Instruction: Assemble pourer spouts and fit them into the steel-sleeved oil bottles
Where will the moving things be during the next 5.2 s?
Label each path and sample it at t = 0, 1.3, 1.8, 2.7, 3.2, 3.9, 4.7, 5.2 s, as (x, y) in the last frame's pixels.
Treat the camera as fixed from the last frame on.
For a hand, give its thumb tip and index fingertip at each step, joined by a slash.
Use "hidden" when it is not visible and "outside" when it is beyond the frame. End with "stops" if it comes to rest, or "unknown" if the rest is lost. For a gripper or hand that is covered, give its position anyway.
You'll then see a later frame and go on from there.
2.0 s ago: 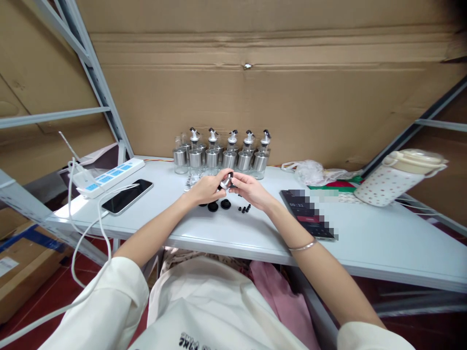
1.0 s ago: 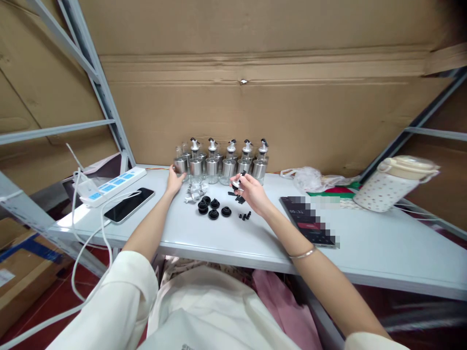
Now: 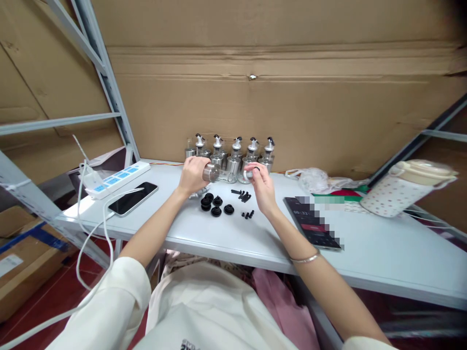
assembled silver and black pourer spout: (249, 175) (235, 177) (234, 177) (226, 167) (184, 139) stops
steel-sleeved glass oil bottle: (207, 172) (209, 174) (208, 174) (204, 168) (181, 160) (184, 163) stops
left hand: (208, 176)/(210, 165) (206, 178)/(211, 166) (204, 177)/(211, 165) (203, 174)/(205, 160) (190, 166)/(178, 155) (189, 168)/(179, 157) (186, 174)/(180, 159) (188, 166)/(187, 157)
right hand: (254, 167)/(245, 172) (239, 178)/(237, 176) (238, 179)/(236, 178) (234, 178)/(232, 170) (243, 173)/(240, 168) (244, 173)/(240, 168) (241, 176)/(239, 169) (236, 183)/(231, 183)

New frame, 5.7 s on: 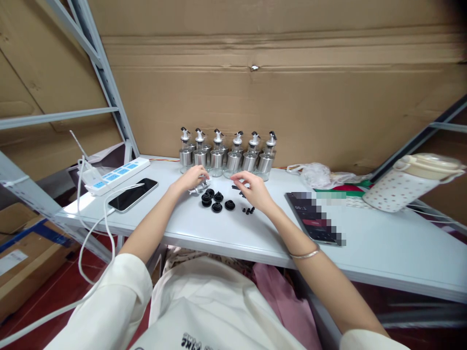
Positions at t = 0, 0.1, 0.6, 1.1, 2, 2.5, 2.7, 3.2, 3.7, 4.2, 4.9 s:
silver pourer spout body: hidden hidden hidden (205, 176) (231, 173) (234, 176) stops
small black spout tip: hidden hidden hidden hidden hidden hidden hidden hidden (238, 204) (240, 175) (241, 173)
left hand: (203, 179)/(208, 181) (203, 178)/(207, 181) (205, 179)/(210, 181) (206, 177)/(206, 178) (226, 176)/(224, 177) (230, 184)/(229, 174) (232, 189)/(233, 177) (231, 187)/(230, 176) (231, 187)/(230, 177) (231, 189)/(229, 178) (233, 191)/(231, 180)
right hand: (235, 180)/(230, 182) (235, 181)/(230, 181) (236, 181)/(230, 181) (236, 181)/(230, 181) (237, 176)/(234, 176) (241, 171)/(238, 176) (239, 172)/(237, 178) (242, 205)/(242, 208) (236, 201)/(239, 204) (244, 177)/(240, 177) (242, 175)/(241, 172)

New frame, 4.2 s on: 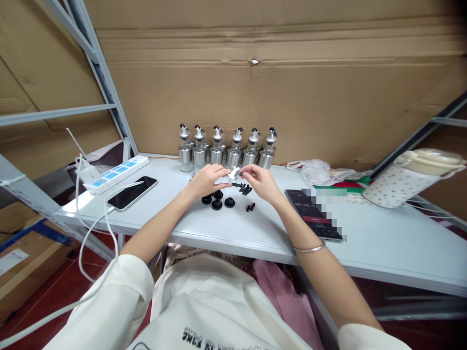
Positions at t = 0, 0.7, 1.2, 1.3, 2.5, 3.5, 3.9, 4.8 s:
silver pourer spout body: (233, 173) (234, 175) (234, 176) (234, 176) (236, 177) (249, 173) (251, 173) (246, 174)
round black ribbed stopper: hidden hidden hidden hidden hidden hidden (210, 191) (229, 174)
left hand: (231, 186)/(229, 175) (232, 188)/(230, 177) (232, 189)/(231, 179) (232, 189)/(231, 179) (234, 188)/(234, 177) (223, 177)/(212, 185) (214, 198)/(208, 192) (228, 174)/(221, 175)
right hand: (243, 174)/(240, 174) (242, 172)/(240, 169) (241, 175)/(243, 168) (241, 174)/(243, 168) (244, 169)/(237, 172) (252, 161)/(249, 169) (256, 157)/(250, 170) (236, 173)/(238, 178)

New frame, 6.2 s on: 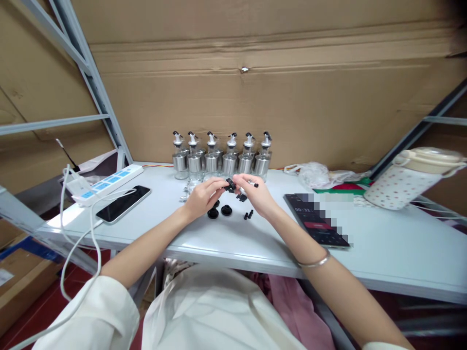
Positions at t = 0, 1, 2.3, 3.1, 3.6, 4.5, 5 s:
silver pourer spout body: (238, 183) (242, 186) (222, 179) stops
left hand: (222, 191)/(229, 187) (229, 196)/(232, 191) (218, 194)/(225, 177) (218, 194)/(223, 181) (219, 194)/(224, 184) (222, 189)/(229, 174) (221, 190)/(228, 173)
right hand: (232, 175)/(234, 188) (236, 172)/(237, 183) (226, 191)/(224, 180) (226, 195)/(224, 181) (227, 196)/(226, 184) (228, 190)/(230, 180) (227, 191)/(226, 182)

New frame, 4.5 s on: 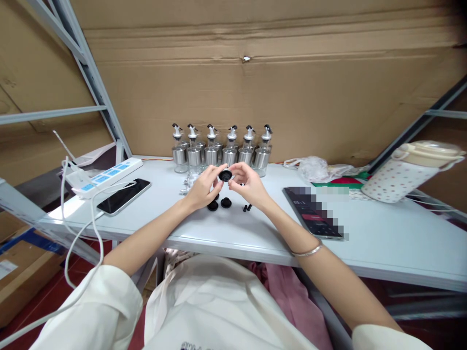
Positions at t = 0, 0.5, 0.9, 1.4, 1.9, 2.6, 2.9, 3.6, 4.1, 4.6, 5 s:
silver pourer spout body: (225, 170) (224, 171) (224, 172) (222, 174) (223, 175) (223, 179) (224, 177) (224, 176) (225, 180) stops
round black ribbed stopper: (225, 176) (224, 177) (224, 178) (222, 180) (223, 181) (223, 184) (224, 182) (222, 181) (219, 186) stops
black spout flip lever: hidden hidden hidden hidden hidden hidden hidden hidden (248, 187) (248, 186) (235, 170)
left hand: (221, 182)/(228, 166) (221, 182)/(228, 165) (220, 183)/(220, 177) (220, 184)/(217, 185) (220, 186)/(216, 187) (218, 190)/(211, 190) (220, 188)/(216, 187) (222, 186)/(227, 178) (219, 190)/(229, 185) (226, 188)/(230, 181) (227, 191)/(230, 172)
right hand: (228, 182)/(230, 173) (227, 183)/(226, 175) (227, 181)/(226, 176) (226, 186)/(223, 178) (228, 188)/(225, 180) (228, 193)/(228, 186) (228, 190)/(230, 182) (243, 180)/(235, 181) (251, 185)/(251, 186) (251, 184)/(250, 184) (237, 171)/(237, 172)

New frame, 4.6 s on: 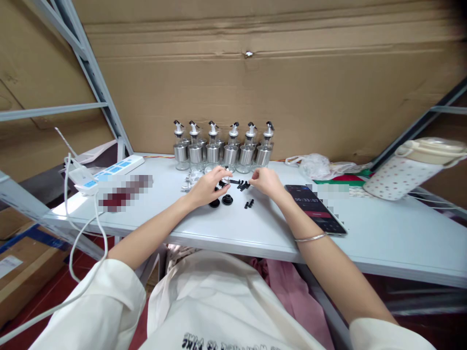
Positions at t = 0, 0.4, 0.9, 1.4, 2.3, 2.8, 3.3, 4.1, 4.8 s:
black spout flip lever: (250, 184) (237, 167) (234, 171) (234, 171) (233, 172) (232, 172) (232, 175) (226, 171) (223, 172)
left hand: (228, 185)/(232, 178) (228, 188)/(232, 169) (230, 190)/(233, 171) (231, 190)/(234, 171) (231, 191)/(235, 167) (231, 191)/(232, 168) (230, 191)/(235, 169) (226, 184)/(225, 165) (225, 184)/(219, 168)
right hand: (253, 182)/(252, 182) (239, 168)/(239, 169) (234, 171)/(234, 169) (235, 170)/(233, 170) (234, 171)/(233, 171) (234, 171)/(233, 172) (233, 173)/(237, 171) (226, 180)/(228, 184) (219, 183)/(228, 186)

